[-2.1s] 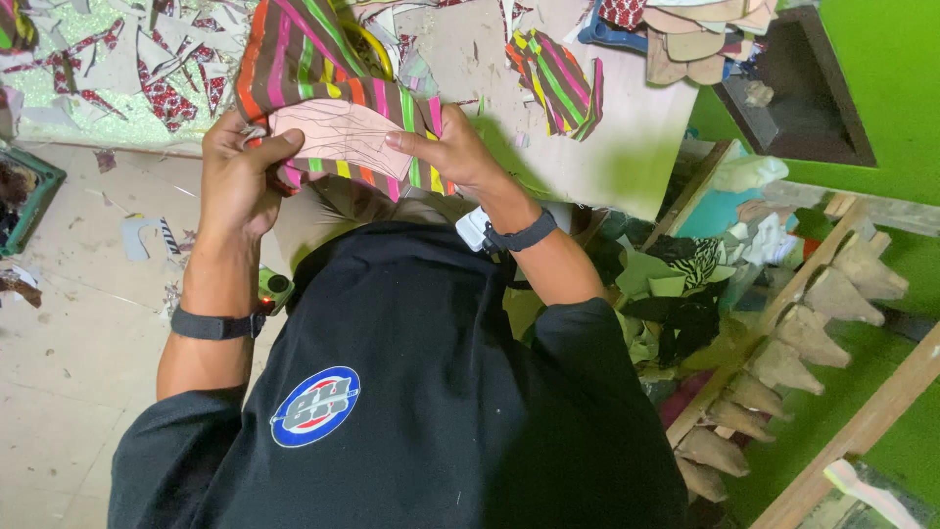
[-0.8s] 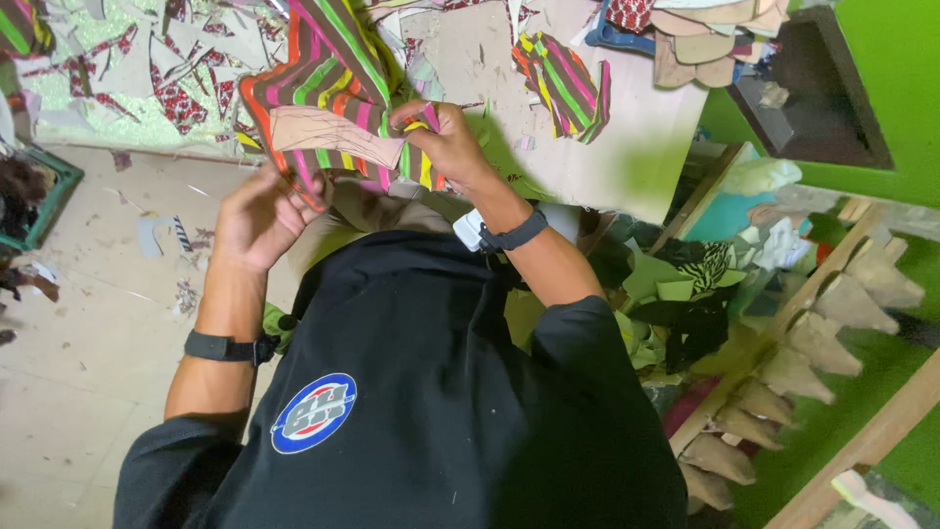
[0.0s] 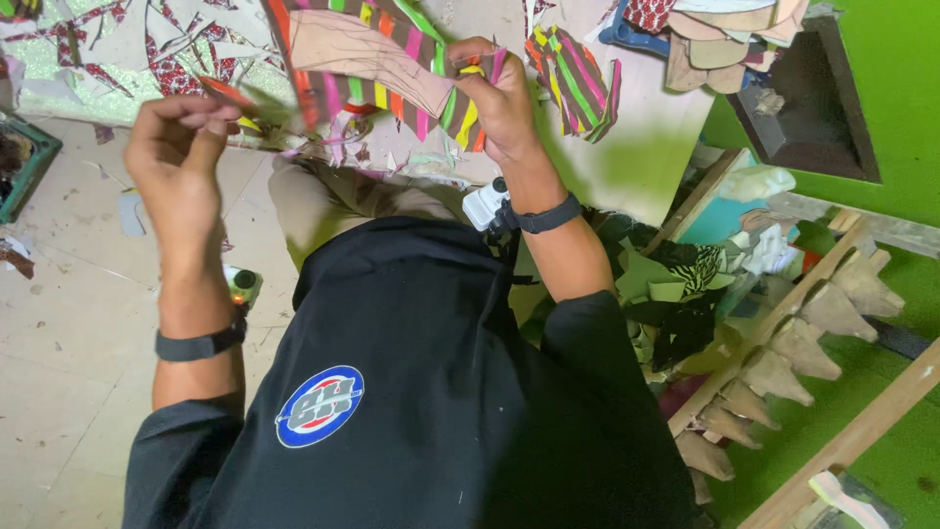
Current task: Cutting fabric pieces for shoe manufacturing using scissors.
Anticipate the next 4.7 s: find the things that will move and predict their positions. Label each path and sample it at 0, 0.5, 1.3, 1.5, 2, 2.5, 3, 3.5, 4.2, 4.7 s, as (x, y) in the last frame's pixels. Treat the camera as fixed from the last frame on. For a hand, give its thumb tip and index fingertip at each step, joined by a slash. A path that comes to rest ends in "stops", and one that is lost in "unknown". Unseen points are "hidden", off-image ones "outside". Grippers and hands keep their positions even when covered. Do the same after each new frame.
multicolored striped fabric strip: (379, 37) (360, 38) (344, 36) (342, 41) (315, 68) (328, 14) (343, 15) (318, 14) (357, 55) (310, 41)
pink paper pattern template: (367, 56) (350, 69) (344, 84) (343, 95) (246, 79) (258, 8) (296, 40) (251, 27) (284, 11) outside
scissors with red and yellow handles: hidden hidden outside outside outside (422, 66) (446, 63) (507, 106) (489, 214) (462, 197)
left hand: (232, 129)/(216, 115) (358, 143)/(371, 115) (303, 79)/(326, 57) (327, 82)/(336, 78) (221, 56)/(235, 34) outside (287, 32)/outside (259, 39)/outside outside outside
right hand: (456, 83)/(445, 64) (443, 94)/(434, 78) (424, 120)/(411, 101) (412, 116)/(408, 96) (436, 100)/(436, 95) (449, 121)/(463, 93) (463, 117)/(480, 78) (505, 152)/(525, 150) (515, 276)/(455, 236) (459, 244)/(463, 222)

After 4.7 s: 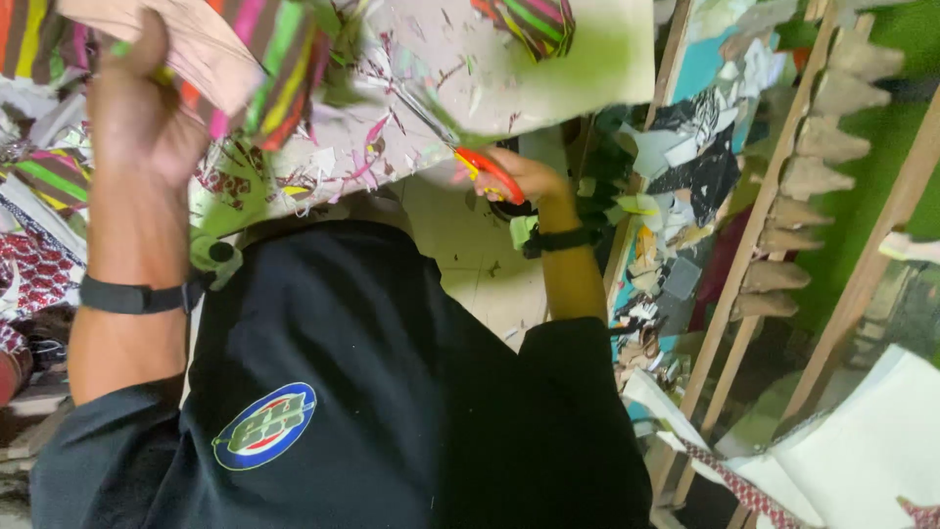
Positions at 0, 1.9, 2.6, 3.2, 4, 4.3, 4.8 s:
multicolored striped fabric strip: (264, 56) (225, 61) (276, 56) (318, 104) outside stops
pink paper pattern template: (184, 37) (154, 40) (190, 28) (264, 63) (268, 22) stops
scissors with red and yellow handles: (451, 144) (449, 193) (453, 141) (400, 97) (400, 87) (389, 79) (406, 33)
left hand: (139, 13)/outside (115, 18)/(148, 4) (172, 20)/outside (256, 69)/(259, 60) (360, 76)/(363, 82) (377, 34)/(376, 33) (375, 57)/(369, 62)
right hand: (469, 185)/(462, 169) (533, 220)/(411, 220) (544, 173)/(407, 215) (499, 142)/(386, 153) (508, 100)/(402, 141) (488, 96)/(403, 129) (507, 44)/(426, 86)

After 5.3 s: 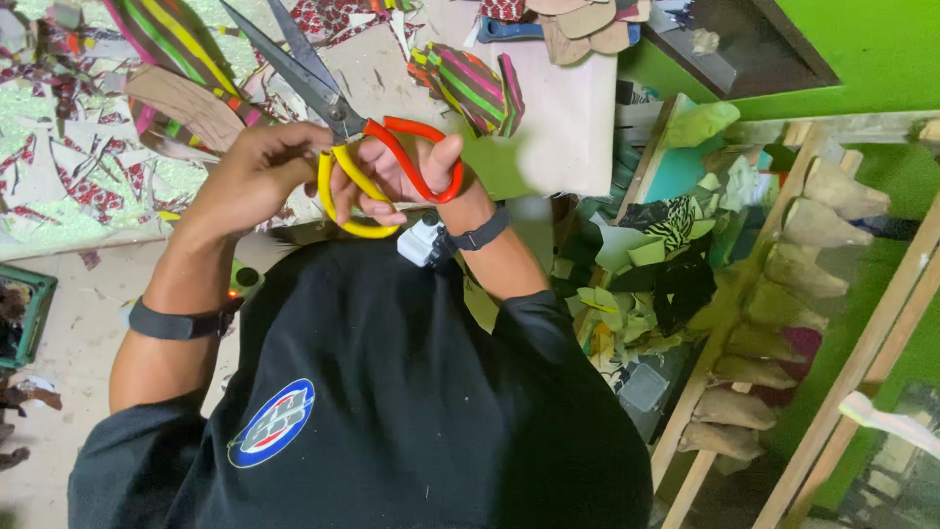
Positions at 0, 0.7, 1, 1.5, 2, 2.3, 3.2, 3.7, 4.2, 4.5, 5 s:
pink paper pattern template: (184, 106) (184, 106) (184, 106) (184, 106) (184, 106) (184, 106) (139, 122) (116, 153) (112, 175) (214, 136) (343, 57)
scissors with red and yellow handles: (344, 122) (308, 163) (308, 225) (321, 114) (396, 103) (412, 134) (317, 163) (317, 118) (447, 82) (414, 58) (473, 43)
left hand: (318, 161)/(331, 151) (312, 154)/(290, 165) (291, 139)/(275, 139) (246, 119)/(261, 111) (168, 125)/(172, 120) (166, 128)/(141, 111) (180, 113)/(178, 111) (160, 120)/(160, 109) (176, 90)/(173, 66) (229, 110)/(223, 95) (49, 86)/outside
right hand: (461, 142)/(337, 186) (443, 158)/(321, 234) (481, 199)/(317, 270) (419, 163)/(323, 170) (402, 160)/(374, 130) (403, 184)/(389, 148) (304, 199)/(311, 183) (288, 148)/(314, 118) (385, 132)/(413, 87) (355, 116)/(377, 80) (427, 95)/(427, 47)

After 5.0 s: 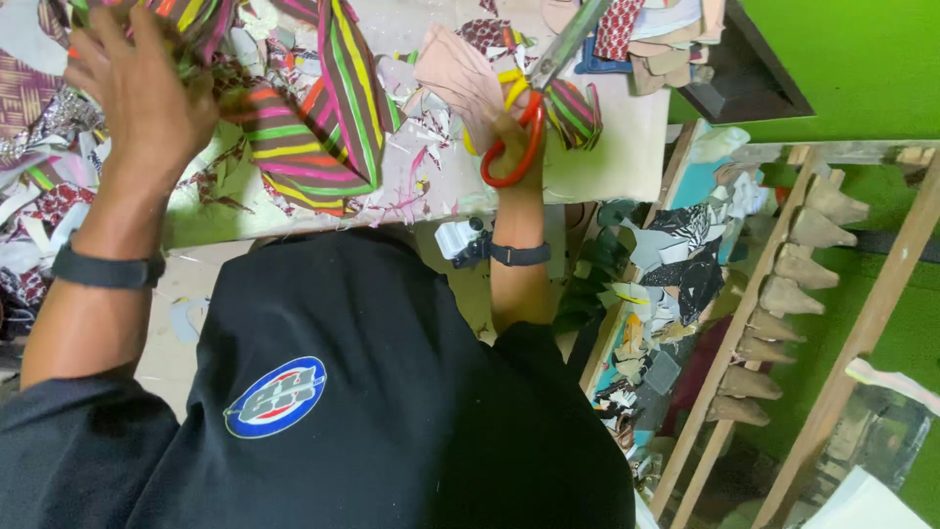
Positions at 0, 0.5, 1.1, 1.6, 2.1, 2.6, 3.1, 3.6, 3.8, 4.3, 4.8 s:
multicolored striped fabric strip: (320, 135) (306, 127) (284, 115) (287, 104) (293, 89) (312, 80) (326, 71) (379, 5) (427, 1) outside outside
pink paper pattern template: (458, 76) (428, 69) (340, 99) (274, 88) (272, 96) (301, 96) (345, 83) (437, 12) outside outside outside
scissors with red and yellow handles: (538, 79) (515, 80) (429, 125) (362, 130) (347, 133) (367, 125) (374, 115) (462, 175) (464, 175) (450, 122) (424, 113)
left hand: (212, 83)/(180, 48) (269, 146)/(252, 145) (282, 122)/(285, 111) (243, 101)/(291, 104) (286, 118)/(297, 107) (306, 124)/(317, 105) (331, 115)/(323, 83) (371, 42)/(352, 16) (403, 23)/(393, 4) (414, 10)/outside (387, 14)/(385, 7)
right hand: (497, 117)/(498, 81) (475, 117)/(482, 92) (390, 159)/(407, 141) (330, 161)/(350, 154) (326, 162)/(345, 153) (342, 156)/(365, 148) (359, 144)/(386, 138) (481, 201)/(445, 203) (487, 191)/(442, 199) (455, 137)/(430, 155) (423, 133)/(411, 154)

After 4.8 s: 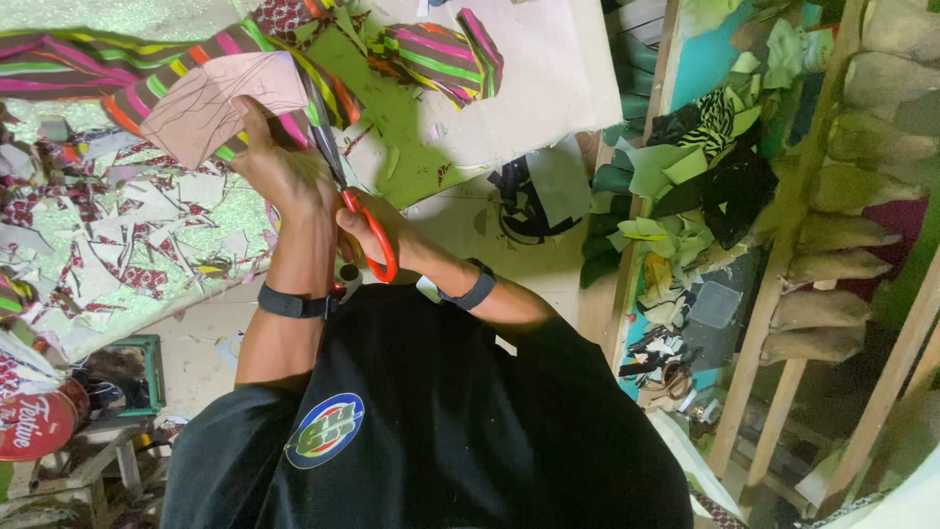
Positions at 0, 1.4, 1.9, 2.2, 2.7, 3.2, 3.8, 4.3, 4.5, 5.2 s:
multicolored striped fabric strip: (235, 47) (206, 61) (201, 52) (197, 53) (206, 71) (199, 69) (152, 70) (133, 100) stops
pink paper pattern template: (223, 100) (204, 114) (196, 110) (197, 111) (207, 128) (209, 121) (175, 123) (160, 154) stops
scissors with red and yellow handles: (341, 182) (330, 183) (325, 178) (326, 174) (326, 178) (318, 178) (329, 177) (315, 198) stops
left hand: (240, 103)/(239, 85) (224, 115)/(213, 98) (217, 110)/(208, 92) (236, 112)/(206, 94) (246, 129)/(222, 119) (243, 120)/(246, 107) (216, 126)/(208, 110) (200, 151)/(183, 135) (202, 152)/(191, 144) (195, 154)/(173, 141)
right hand: (342, 220)/(352, 223) (345, 235)/(327, 220) (334, 226)/(323, 217) (320, 218)/(333, 211) (321, 218)/(329, 217) (322, 222)/(325, 216) (344, 211)/(331, 196) (343, 239)/(316, 223) (341, 241)/(319, 226) (349, 236)/(327, 234)

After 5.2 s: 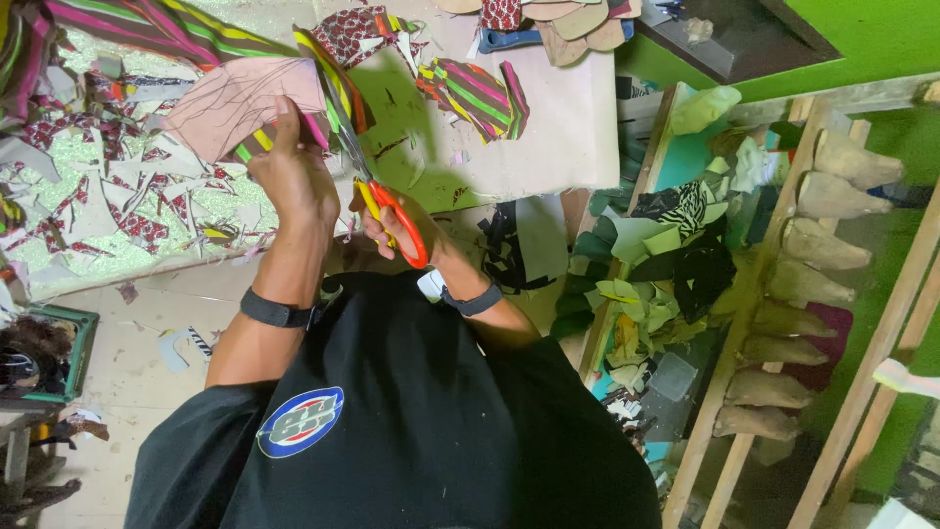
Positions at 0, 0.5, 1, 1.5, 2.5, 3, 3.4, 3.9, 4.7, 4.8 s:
multicolored striped fabric strip: (242, 49) (209, 32) (228, 41) (229, 42) (211, 43) (210, 45) (210, 47) (212, 45) (218, 48) (210, 49)
pink paper pattern template: (242, 100) (202, 89) (221, 97) (225, 97) (212, 99) (209, 101) (210, 103) (211, 102) (215, 104) (204, 104)
scissors with red and yellow handles: (364, 173) (369, 186) (356, 176) (354, 174) (345, 174) stops
left hand: (279, 104)/(257, 90) (245, 93)/(237, 86) (263, 102)/(250, 89) (264, 99)/(251, 90) (252, 102)/(237, 89) (251, 106)/(237, 95) (254, 104)/(236, 93) (255, 104)/(237, 93) (252, 110)/(234, 96) (239, 109)/(237, 97)
right hand: (390, 211)/(361, 210) (416, 220)/(353, 211) (388, 219)/(353, 215) (383, 217)/(357, 219) (379, 221)/(347, 221) (385, 227)/(344, 219) (388, 224)/(345, 216) (384, 226)/(346, 214) (353, 234)/(345, 215) (355, 235)/(345, 218)

